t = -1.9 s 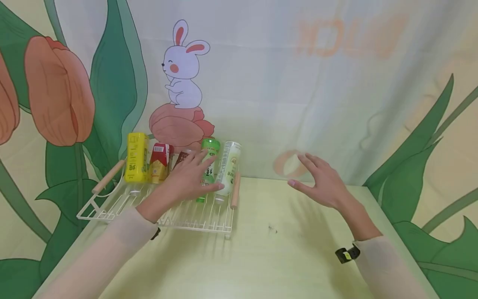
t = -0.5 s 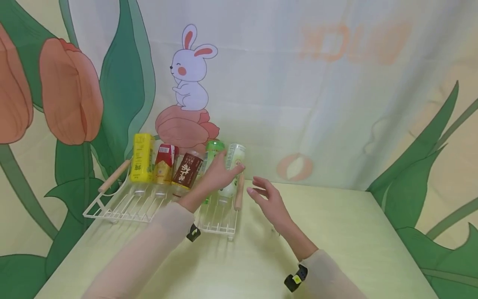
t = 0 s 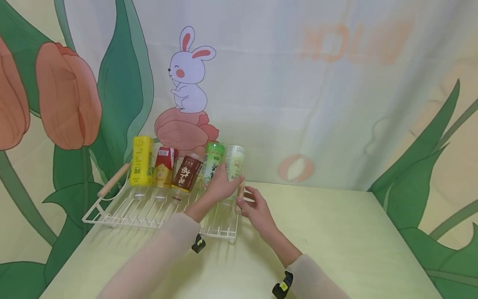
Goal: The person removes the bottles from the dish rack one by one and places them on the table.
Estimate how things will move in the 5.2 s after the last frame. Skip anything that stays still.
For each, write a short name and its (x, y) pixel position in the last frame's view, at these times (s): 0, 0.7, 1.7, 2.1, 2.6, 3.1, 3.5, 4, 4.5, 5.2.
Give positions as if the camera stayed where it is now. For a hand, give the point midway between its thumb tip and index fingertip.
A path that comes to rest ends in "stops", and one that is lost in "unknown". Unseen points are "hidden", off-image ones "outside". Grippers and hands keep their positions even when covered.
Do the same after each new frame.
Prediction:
pale green and white bottle: (234, 172) (234, 172) (234, 173) (234, 172) (234, 168) (249, 166) (257, 177) (257, 188) (259, 191) (259, 191)
left hand: (234, 165) (232, 173) (233, 176) (233, 176) (231, 173) (238, 173) (243, 179) (253, 188) (255, 189) (258, 190)
right hand: (241, 188) (241, 190) (240, 191) (240, 191) (241, 191) (267, 183) (272, 173) (262, 187) (263, 190) (266, 191)

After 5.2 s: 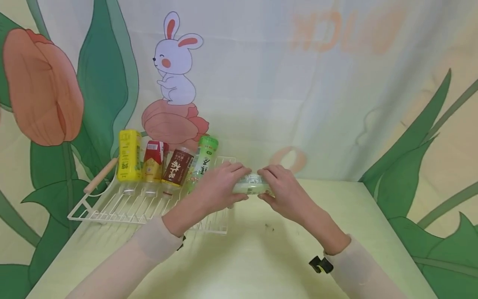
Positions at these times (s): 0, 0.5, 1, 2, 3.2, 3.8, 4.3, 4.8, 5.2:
pale green and white bottle: (250, 184) (269, 166) (320, 149) (376, 176) (365, 191) stops
left hand: (249, 183) (231, 160) (205, 154) (209, 167) (204, 171) stops
right hand: (257, 184) (276, 169) (317, 157) (358, 175) (352, 191) (351, 194) (350, 196) (354, 206) (342, 210)

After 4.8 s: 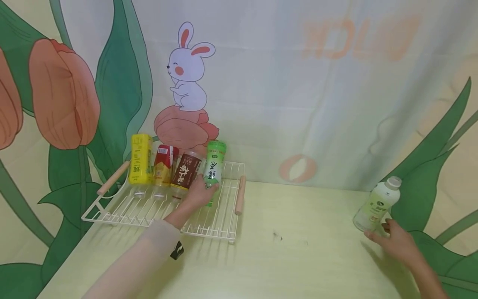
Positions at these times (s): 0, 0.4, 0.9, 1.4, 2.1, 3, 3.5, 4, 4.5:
green tea bottle with green cap: (213, 171) (215, 170) (225, 161) (255, 170) (268, 195) (271, 206) (272, 213) (284, 208) (325, 194)
left hand: (214, 179) (214, 178) (222, 170) (238, 176) (255, 191) (261, 200) (263, 208) (248, 189) (203, 155)
right hand: (366, 218) (353, 221) (329, 209) (312, 190) (278, 191) (275, 203) (274, 208) (288, 206) (317, 194)

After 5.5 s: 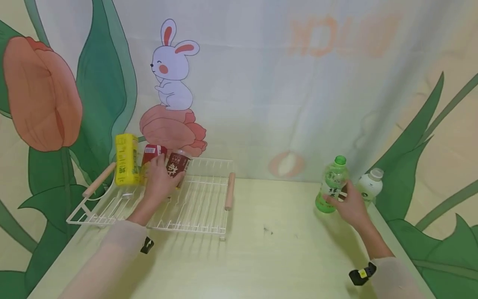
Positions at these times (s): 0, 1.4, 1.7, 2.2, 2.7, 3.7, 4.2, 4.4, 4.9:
green tea bottle with green cap: (332, 184) (337, 194) stops
brown-label bottle: (174, 169) (179, 171) (180, 171) (182, 171) (192, 170) (240, 196) (246, 202) (245, 201) (250, 198)
left hand: (179, 162) (182, 171) (184, 174) (186, 175) (197, 170) (239, 193) (245, 198) (246, 197) (231, 189)
right hand: (322, 184) (327, 191) (327, 193) (331, 201) (323, 202) (256, 192) (248, 198) (247, 197) (256, 195)

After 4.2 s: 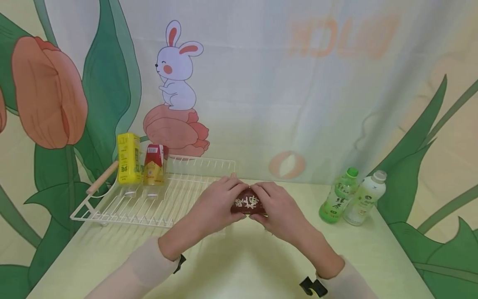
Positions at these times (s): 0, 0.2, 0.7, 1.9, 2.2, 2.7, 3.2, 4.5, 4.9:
brown-label bottle: (247, 202) (247, 201) (251, 200) (303, 190) (304, 196) stops
left hand: (247, 198) (247, 197) (233, 189) (163, 160) (162, 163) (159, 167) stops
right hand: (249, 198) (249, 197) (257, 195) (299, 188) (301, 192) (302, 193) (303, 193) (302, 196) (300, 200)

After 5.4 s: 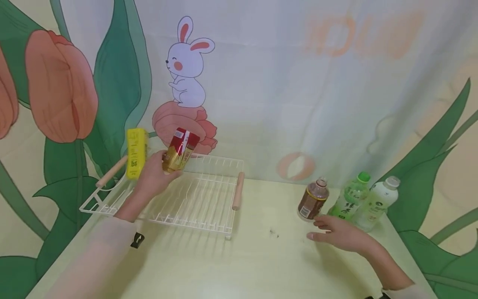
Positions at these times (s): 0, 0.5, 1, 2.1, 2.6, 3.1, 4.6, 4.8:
red and gold label bottle: (178, 153) (234, 172) (247, 195) (268, 188) (279, 190) (283, 195) stops
left hand: (181, 161) (225, 176) (240, 190) (183, 147) (155, 155) (151, 158) (149, 164) (150, 164)
right hand: (305, 219) (276, 190) (254, 193) (268, 189) (278, 189) (281, 193) (283, 196) (284, 198)

